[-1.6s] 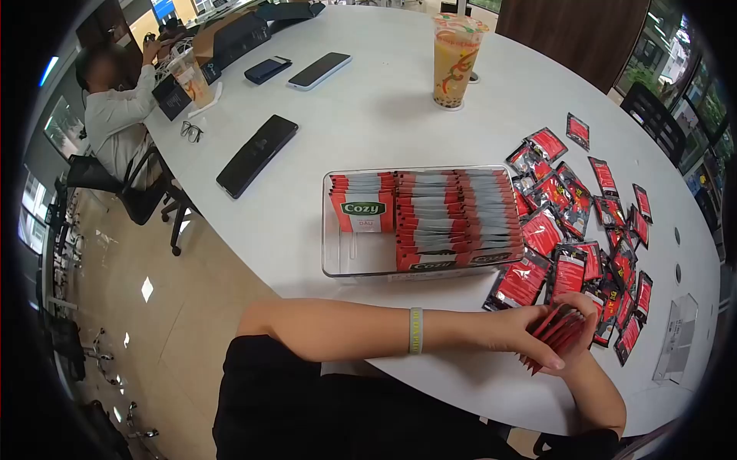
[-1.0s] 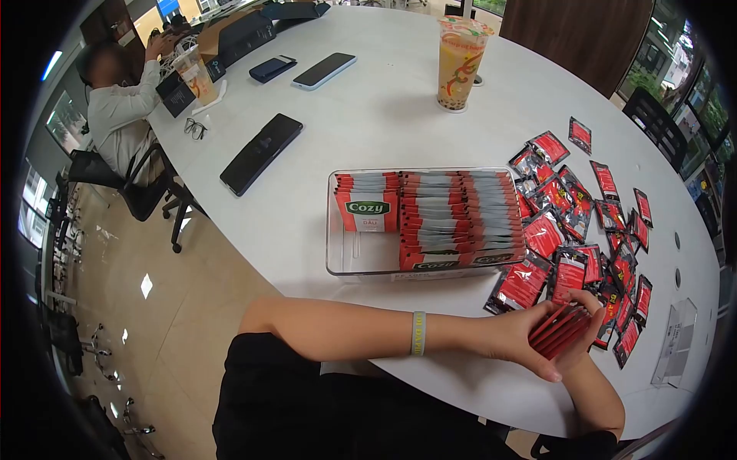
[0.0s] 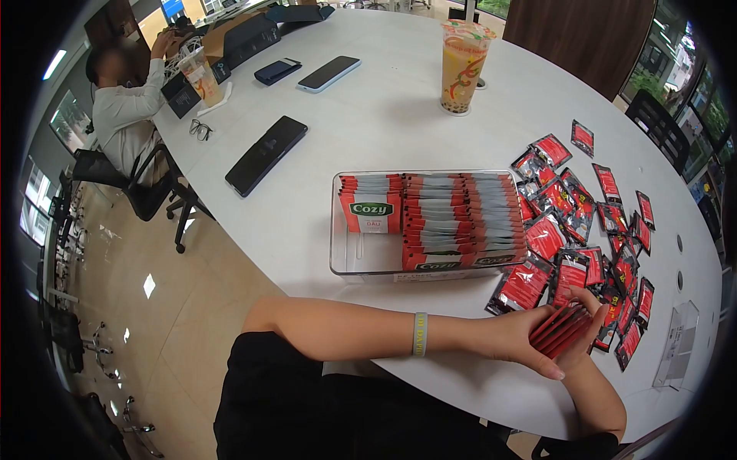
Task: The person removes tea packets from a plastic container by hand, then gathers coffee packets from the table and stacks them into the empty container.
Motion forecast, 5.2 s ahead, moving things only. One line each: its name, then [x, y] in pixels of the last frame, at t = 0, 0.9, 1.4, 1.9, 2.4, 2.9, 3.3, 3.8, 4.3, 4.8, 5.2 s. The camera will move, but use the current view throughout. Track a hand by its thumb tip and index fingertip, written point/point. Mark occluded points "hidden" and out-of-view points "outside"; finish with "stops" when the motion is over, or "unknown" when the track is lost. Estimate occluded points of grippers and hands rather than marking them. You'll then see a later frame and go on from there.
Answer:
stack of red Cozy tea packets: [561, 330] [565, 322] [569, 329] [630, 286] [358, 223] [360, 228] [363, 232] [363, 240] [358, 236] [359, 238] [355, 233]
left hand: [554, 380]/[561, 329] [549, 372]/[561, 326] [552, 374]/[563, 326] [555, 368]/[571, 300] [524, 389]/[545, 348] [542, 381]/[556, 344] [538, 389]/[569, 351] [541, 384]/[565, 360] [538, 385]/[565, 359] stops
right hand: [521, 347]/[605, 304] [599, 301]/[588, 276] [565, 352]/[576, 285] [620, 310]/[629, 269] [379, 241]/[373, 204] [380, 240]/[374, 212] [383, 237]/[359, 197] [391, 245]/[352, 159] [403, 231]/[357, 164] [392, 243]/[355, 161] [385, 243]/[331, 166]

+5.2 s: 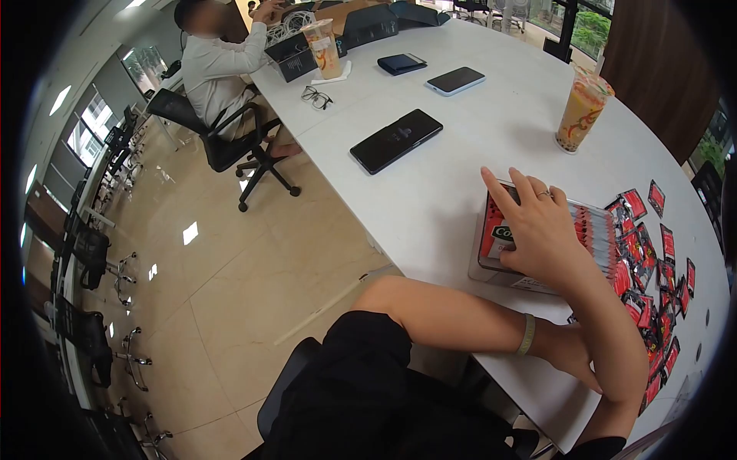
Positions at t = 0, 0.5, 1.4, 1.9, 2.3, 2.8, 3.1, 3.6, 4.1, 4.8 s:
single red Cozy tea packet: hidden hidden hidden hidden hidden hidden hidden [609, 283] [632, 280] [648, 293]
left hand: [595, 397]/[618, 377] [595, 391]/[610, 378] [598, 367]/[622, 342] [597, 362]/[617, 313] [597, 362]/[622, 320] [598, 360]/[616, 314] [596, 370]/[618, 335] [580, 398]/[604, 369] [588, 371]/[609, 347] [633, 308]/[634, 293]
right hand: [512, 250]/[492, 171] [509, 247]/[491, 156] [651, 304]/[667, 283] [631, 309]/[648, 282] [641, 277]/[645, 278] [648, 276]/[653, 268] [664, 285]/[669, 287] [613, 294]/[630, 273] [630, 292]/[645, 267] [657, 300]/[669, 280]

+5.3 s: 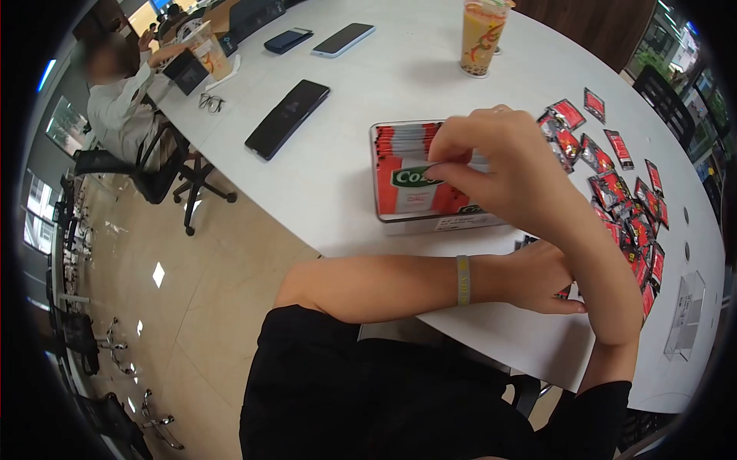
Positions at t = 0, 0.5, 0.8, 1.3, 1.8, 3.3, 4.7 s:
left hand: [572, 309]/[594, 275] [576, 319]/[605, 283] [562, 322]/[590, 286] [546, 335]/[577, 278] [563, 302]/[576, 255] [560, 289]/[578, 260] [584, 299]/[625, 273]
right hand: [450, 162]/[451, 158] [427, 174]/[427, 170] [425, 180]/[449, 160] [630, 238]/[644, 209] [630, 250]/[636, 234] [684, 245]/[687, 233] [635, 263]/[646, 235]

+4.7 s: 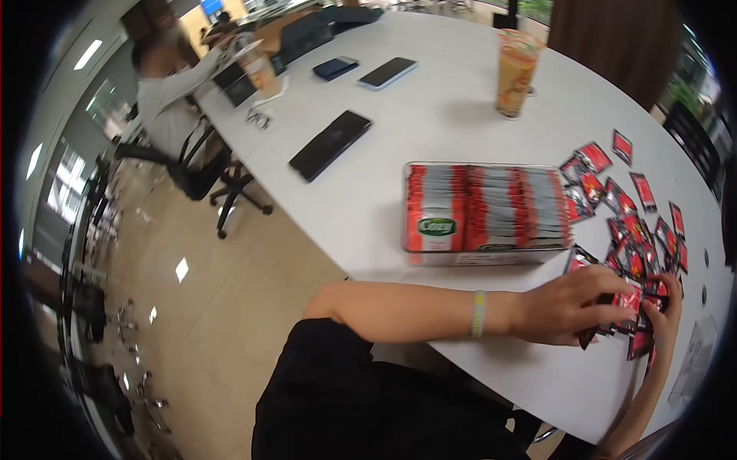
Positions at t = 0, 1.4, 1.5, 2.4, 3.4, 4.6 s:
red and black coffee packet: [622, 146] [622, 146] [622, 146] [622, 146] [621, 182] [621, 182]
left hand: [588, 339]/[628, 314] [579, 330]/[590, 278] [578, 326]/[595, 273] [580, 317]/[606, 264] [588, 316]/[597, 259] [608, 321]/[613, 288]
right hand: [648, 307]/[662, 278] [678, 275]/[688, 254] [687, 253]/[695, 238] [615, 153]/[627, 138] [607, 222]/[609, 209] [602, 287]/[610, 240]

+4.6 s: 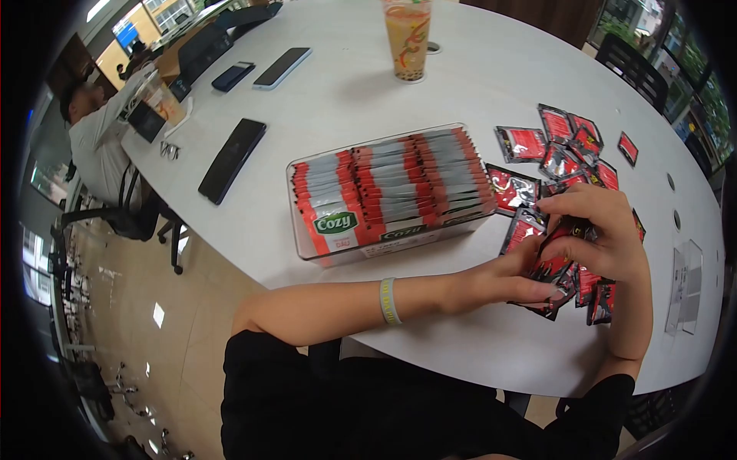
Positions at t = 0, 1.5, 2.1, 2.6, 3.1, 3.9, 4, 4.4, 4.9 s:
clear plastic container filled with tea packets: [391, 193] [391, 193] [416, 155] [672, 195] [668, 216] [664, 210] stops
empty clear plastic container: [684, 287] [684, 287] [684, 287] [684, 287] [684, 287] [697, 292] [713, 282] [478, 234] [411, 266]
stack of red and black coffee packets: [555, 262] [530, 263] [519, 295] [528, 270] [523, 239] [419, 120] [384, 97] [319, 78] [378, 102]
left hand: [557, 298]/[562, 249] [530, 293]/[548, 279] [520, 328]/[548, 308] [540, 273]/[550, 293] [535, 235]/[543, 254] [380, 72]/[430, 79] [333, 58]/[400, 61] [273, 56]/[324, 52] [345, 57]/[388, 69]
right hand: [543, 256]/[540, 202] [497, 241]/[478, 94] [497, 222]/[509, 103] [668, 229]/[694, 229] [662, 237]/[687, 250] [689, 319]/[696, 306] [697, 318]/[705, 304] [572, 313]/[558, 298] [508, 306]/[480, 304]

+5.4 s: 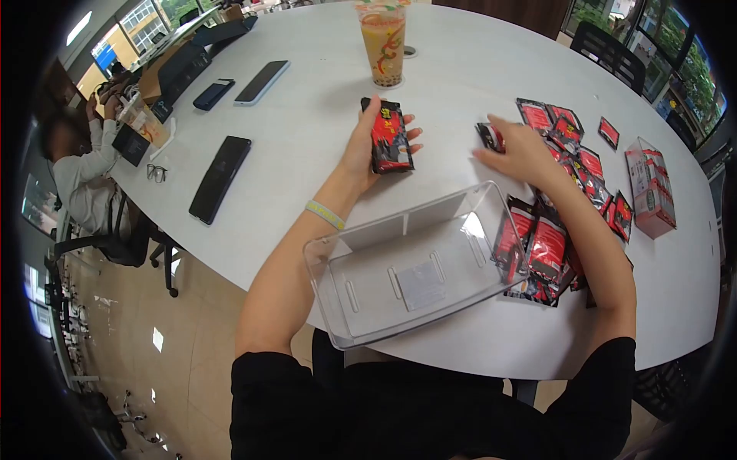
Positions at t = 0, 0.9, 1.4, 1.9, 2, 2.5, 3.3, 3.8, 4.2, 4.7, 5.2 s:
stack of red and black coffee packets: [388, 137] [413, 150] [390, 140] [394, 145] [396, 144] [406, 152] [405, 141] [419, 143] [417, 141] [423, 134] [405, 137]
red and black coffee packet: [489, 136] [418, 138] [398, 139] [406, 138] [406, 137] hidden hidden hidden hidden hidden hidden
red and black coffee packet: [534, 115] [534, 115] [511, 112] [439, 130] [436, 129] [406, 137] hidden hidden hidden hidden hidden
left hand: [372, 93]/[398, 109] [422, 145]/[436, 129] [382, 105]/[394, 102] [398, 107]/[401, 100] [406, 116]/[402, 101] [408, 124]/[405, 106] [404, 115]/[401, 110] [423, 123]/[405, 113] [421, 126]/[387, 113] [442, 140]/[418, 112] [417, 134]/[423, 121]
right hand: [482, 146]/[492, 123] [428, 98]/[417, 95] [512, 121]/[511, 112] [450, 119]/[437, 89] [450, 119]/[440, 89] [415, 148]/[417, 112] [423, 180]/[413, 131] [428, 169]/[419, 117] [426, 166]/[419, 120] [428, 161]/[428, 110] [421, 193]/[409, 106]

